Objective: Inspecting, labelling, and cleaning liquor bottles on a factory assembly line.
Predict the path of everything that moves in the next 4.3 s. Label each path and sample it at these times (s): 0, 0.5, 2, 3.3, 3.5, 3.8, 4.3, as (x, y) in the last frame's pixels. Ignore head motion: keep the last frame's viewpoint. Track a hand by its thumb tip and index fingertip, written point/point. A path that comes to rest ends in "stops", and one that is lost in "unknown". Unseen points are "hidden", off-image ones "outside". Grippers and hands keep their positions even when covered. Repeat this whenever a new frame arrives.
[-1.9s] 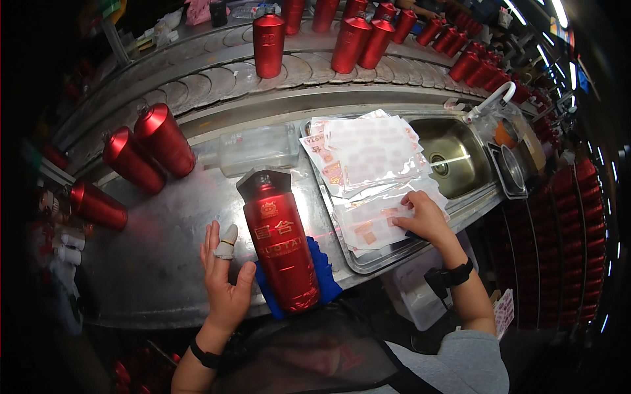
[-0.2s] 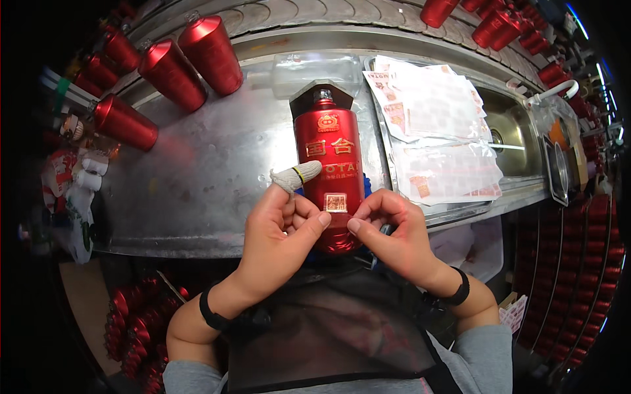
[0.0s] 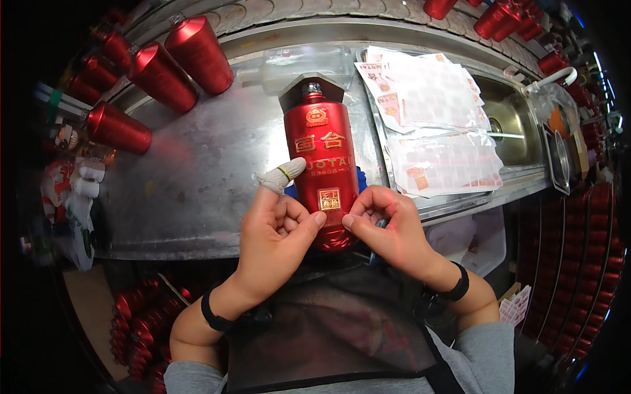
right hand: (348, 219)/(356, 220) (347, 221)/(357, 224) (343, 219)/(365, 200) (332, 221)/(367, 202) (337, 218)/(367, 202) (339, 219)/(365, 201) (334, 216)/(367, 203)

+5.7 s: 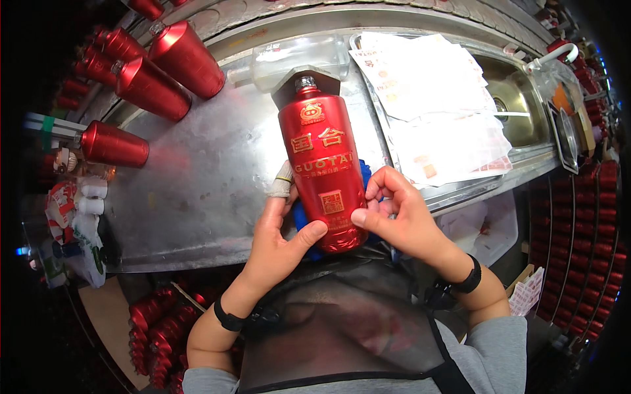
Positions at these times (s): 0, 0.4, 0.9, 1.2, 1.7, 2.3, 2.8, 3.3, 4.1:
small square gold label decal: (331, 202) (332, 199) (335, 197) (336, 197) (340, 194) (335, 203) (332, 196) (330, 189) (336, 192)
blue-grey scraper card: hidden (377, 198) (368, 185) (347, 234) (310, 255) (377, 242) (377, 242) (380, 240) (375, 185)
left hand: (327, 225)/(290, 164) (329, 229)/(290, 161) (332, 228)/(292, 159) (325, 223)/(290, 158) (305, 212)/(291, 161) (332, 223)/(333, 182) (324, 226)/(322, 186) (332, 232)/(335, 199) (329, 222)/(286, 162)
right hand: (355, 210)/(372, 195) (371, 204)/(377, 168) (360, 189)/(353, 170) (362, 253)/(352, 240) (325, 269)/(309, 263) (373, 244)/(372, 235) (371, 243)/(373, 235) (369, 240)/(377, 234) (363, 181)/(372, 169)

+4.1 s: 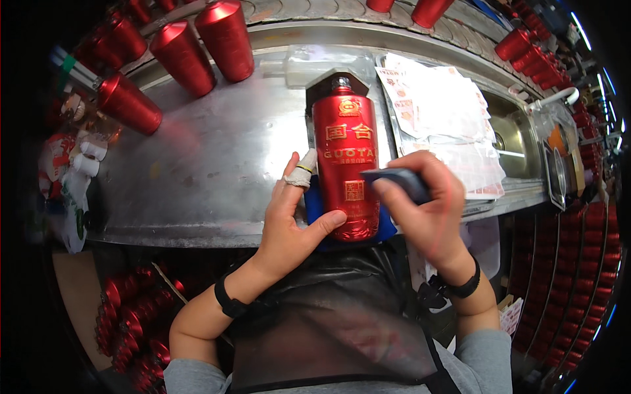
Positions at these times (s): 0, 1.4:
blue-grey scraper card: (396, 183) (395, 206)
left hand: (343, 216)/(311, 154) (327, 87)/(329, 94)
right hand: (387, 178)/(396, 169) (391, 204)/(396, 192)

